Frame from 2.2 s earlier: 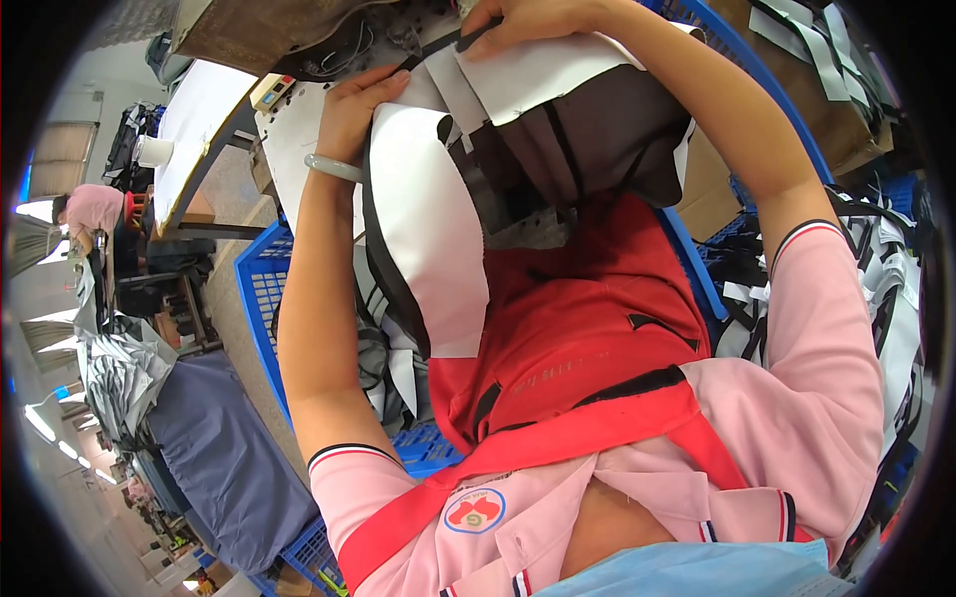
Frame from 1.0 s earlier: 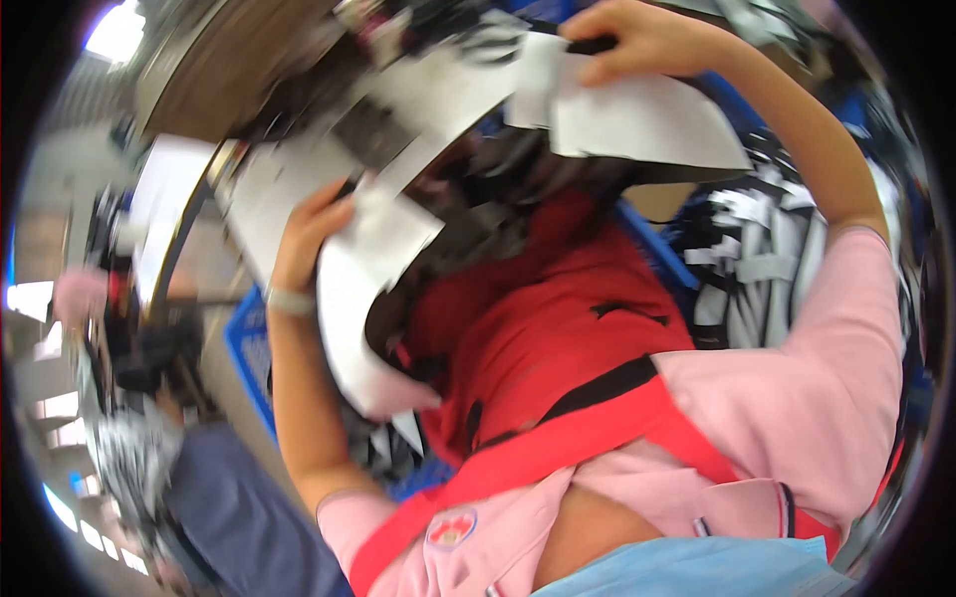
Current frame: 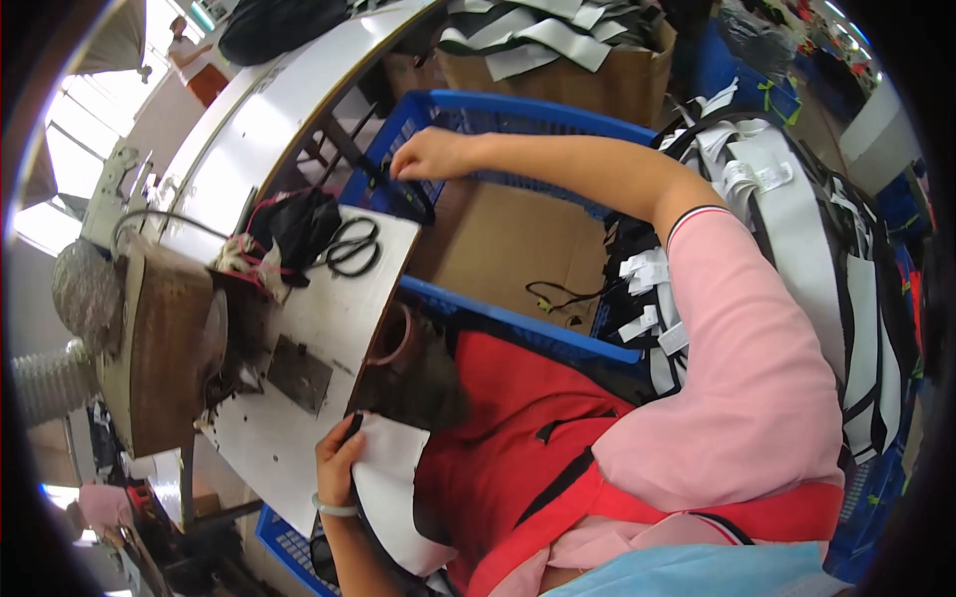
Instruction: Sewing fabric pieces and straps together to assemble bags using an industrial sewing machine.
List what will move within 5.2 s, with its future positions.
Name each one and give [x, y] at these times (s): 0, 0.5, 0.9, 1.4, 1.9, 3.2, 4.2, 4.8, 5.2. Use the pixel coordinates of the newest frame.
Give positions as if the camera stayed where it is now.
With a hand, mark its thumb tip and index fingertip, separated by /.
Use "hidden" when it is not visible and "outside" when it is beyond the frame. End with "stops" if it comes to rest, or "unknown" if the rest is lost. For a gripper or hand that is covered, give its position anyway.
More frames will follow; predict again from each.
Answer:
white and black mesh bag panel: [391, 493] [380, 504] [378, 509] [380, 515] [382, 514] [443, 478] [405, 426] [380, 356] [377, 354]
gray and white fabric bag panel: hidden hidden hidden hidden hidden [348, 501] [357, 534] [351, 468] [352, 453]
black-handled scissors: [344, 249] [348, 250] [375, 410] [371, 445] [384, 437] [361, 258] stops
left hand: [361, 436]/[361, 414] [341, 456]/[339, 435] [332, 459]/[327, 436] [333, 464]/[325, 441] [339, 460]/[333, 438] [364, 467]/[362, 446] [313, 451]/[320, 444] [278, 382]/[285, 373] [274, 375]/[278, 365]
right hand: [403, 179]/[396, 177] [375, 233]/[356, 227] [406, 414]/[387, 392] [427, 455]/[387, 413] [421, 453]/[410, 416] [473, 410]/[452, 428] [340, 428]/[341, 417] [295, 356]/[302, 340] [289, 353]/[295, 343]

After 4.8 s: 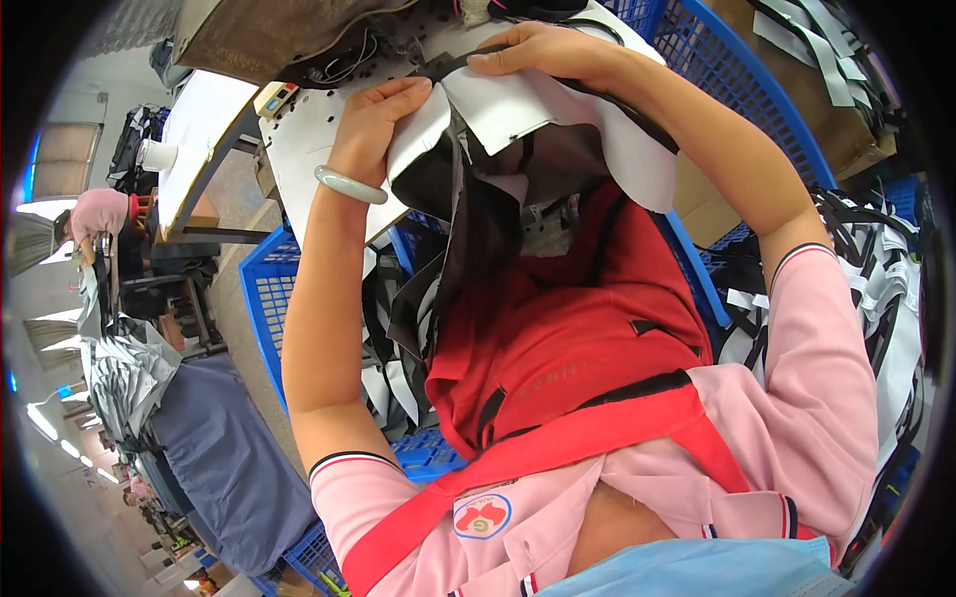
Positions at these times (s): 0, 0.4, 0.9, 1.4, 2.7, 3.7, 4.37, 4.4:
white and black mesh bag panel: [560, 131] [556, 127] [552, 117] [666, 204] [558, 240] [589, 232] [565, 193] [563, 188]
gray and white fabric bag panel: [448, 224] [453, 210] [450, 207] [492, 379] [481, 334] [484, 333] [526, 337] [528, 332]
left hand: [425, 84]/[433, 85] [419, 79]/[423, 77] [416, 76]/[421, 69] [615, 273]/[627, 257] [465, 219]/[476, 203] [465, 206]/[475, 196] [423, 352]/[420, 334] [430, 367]/[428, 348]
right hand: [473, 68]/[473, 67] [464, 63]/[462, 65] [462, 48]/[456, 49] [558, 213]/[503, 187] [540, 215]/[517, 195] [510, 183]/[510, 184] [617, 204]/[595, 192] [621, 194]/[602, 184]

